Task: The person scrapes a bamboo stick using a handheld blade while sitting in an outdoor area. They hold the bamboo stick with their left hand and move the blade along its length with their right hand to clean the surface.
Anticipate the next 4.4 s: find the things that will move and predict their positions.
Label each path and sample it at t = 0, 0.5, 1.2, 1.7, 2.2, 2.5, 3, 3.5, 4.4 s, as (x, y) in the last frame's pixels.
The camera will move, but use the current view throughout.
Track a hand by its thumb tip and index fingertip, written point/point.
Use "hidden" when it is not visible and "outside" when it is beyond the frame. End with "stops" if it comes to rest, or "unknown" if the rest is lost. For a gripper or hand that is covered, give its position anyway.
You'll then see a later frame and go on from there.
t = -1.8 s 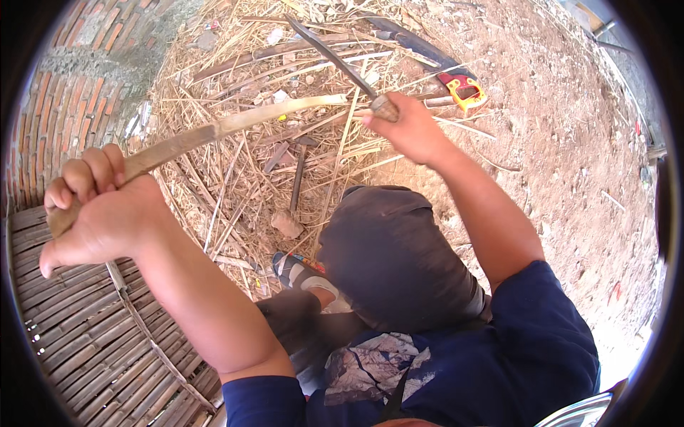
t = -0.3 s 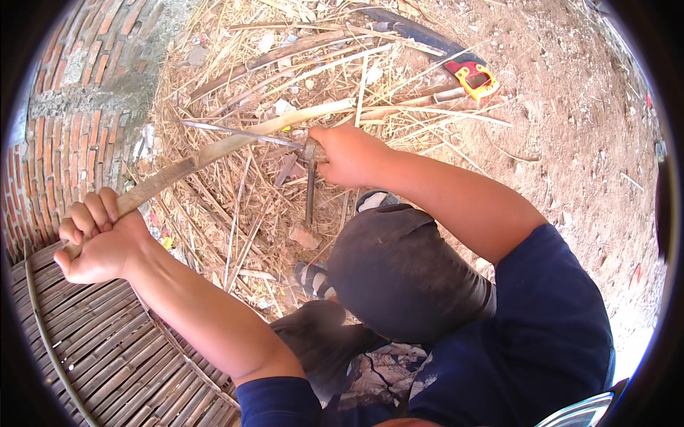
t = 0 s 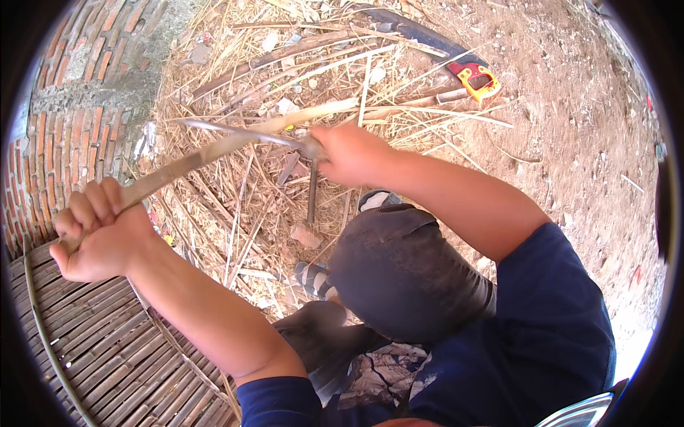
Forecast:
long split bamboo stick: (208, 154) (207, 157) (209, 154) (209, 150) (210, 159) (210, 160) (213, 160) (214, 166) (217, 169)
long knife with wooden handle: (256, 136) (248, 140) (286, 130) (284, 124) (280, 128) (334, 103) (289, 129) (288, 124) (327, 116)
left hand: (60, 238)/(81, 230) (64, 243)/(86, 237) (63, 238)/(84, 230) (62, 235)/(85, 231) (69, 244)/(91, 239) (71, 250)/(93, 246) (79, 242)/(98, 238) (86, 249)/(104, 243) (84, 255)/(104, 248)
right hand: (326, 165)/(321, 150) (316, 164)/(304, 144) (341, 162)/(334, 142) (337, 159)/(329, 140) (337, 158)/(330, 147) (373, 137)/(371, 129) (345, 158)/(342, 141) (345, 150)/(340, 135) (366, 144)/(360, 132)

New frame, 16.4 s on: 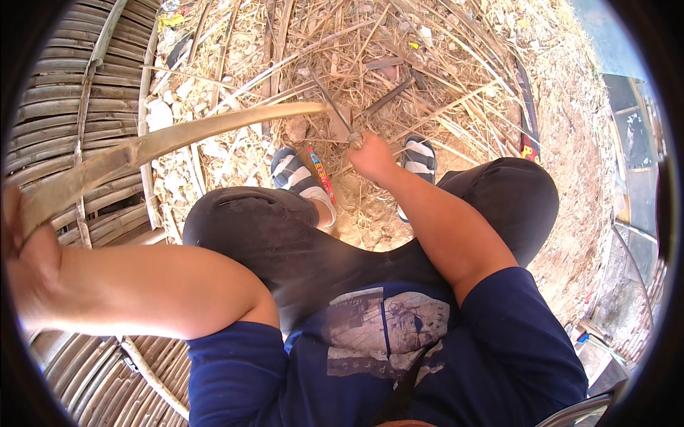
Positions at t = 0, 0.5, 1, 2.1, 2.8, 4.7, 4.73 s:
long split bamboo stick: hidden hidden (160, 84) (141, 95) (133, 103) (144, 81) (144, 81)
long knife with wooden handle: (335, 107) (351, 60) (367, 33) (187, 85) (192, 94) (265, 62) (249, 60)
right hand: (353, 152)/(361, 143) (352, 111)/(356, 109) (356, 80)/(361, 75) (254, 148)/(260, 119) (266, 151)/(267, 119) (296, 116)/(303, 104) (283, 115)/(292, 102)

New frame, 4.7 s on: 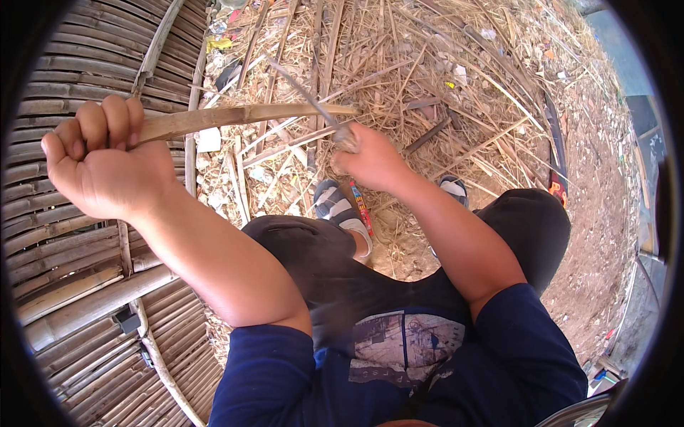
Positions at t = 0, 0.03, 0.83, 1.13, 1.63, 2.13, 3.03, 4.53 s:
long knife with wooden handle: (313, 102) (299, 100) (253, 107) (249, 100) (261, 115) (261, 119) (254, 99) (268, 119)
left hand: (58, 135)/(83, 155) (57, 136)/(83, 159) (56, 146)/(91, 171) (57, 151)/(91, 178) (64, 143)/(95, 167) (65, 145)/(94, 169) (57, 140)/(84, 164) (71, 142)/(86, 152)
right hand: (340, 155)/(347, 143) (330, 154)/(337, 141) (323, 174)/(324, 143) (320, 171)/(323, 141) (326, 171)/(329, 147) (323, 174)/(327, 151) (320, 165)/(324, 143) (320, 176)/(323, 153)

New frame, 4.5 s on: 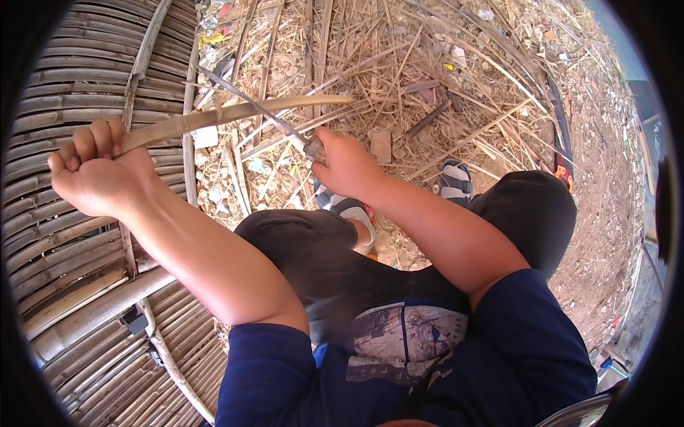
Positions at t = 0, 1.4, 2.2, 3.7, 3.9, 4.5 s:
long knife with wooden handle: (263, 111) (273, 104) (234, 114) (313, 99) (236, 97) (239, 100)
left hand: (63, 153)/(78, 161) (61, 143)/(78, 152) (64, 149)/(78, 166) (60, 134)/(81, 151) (52, 143)/(76, 165) (51, 150)/(78, 173)
right hand: (319, 167)/(320, 142) (317, 159)/(320, 139) (297, 171)/(301, 153) (331, 151)/(337, 139) (292, 165)/(291, 142) (295, 166)/(291, 140)

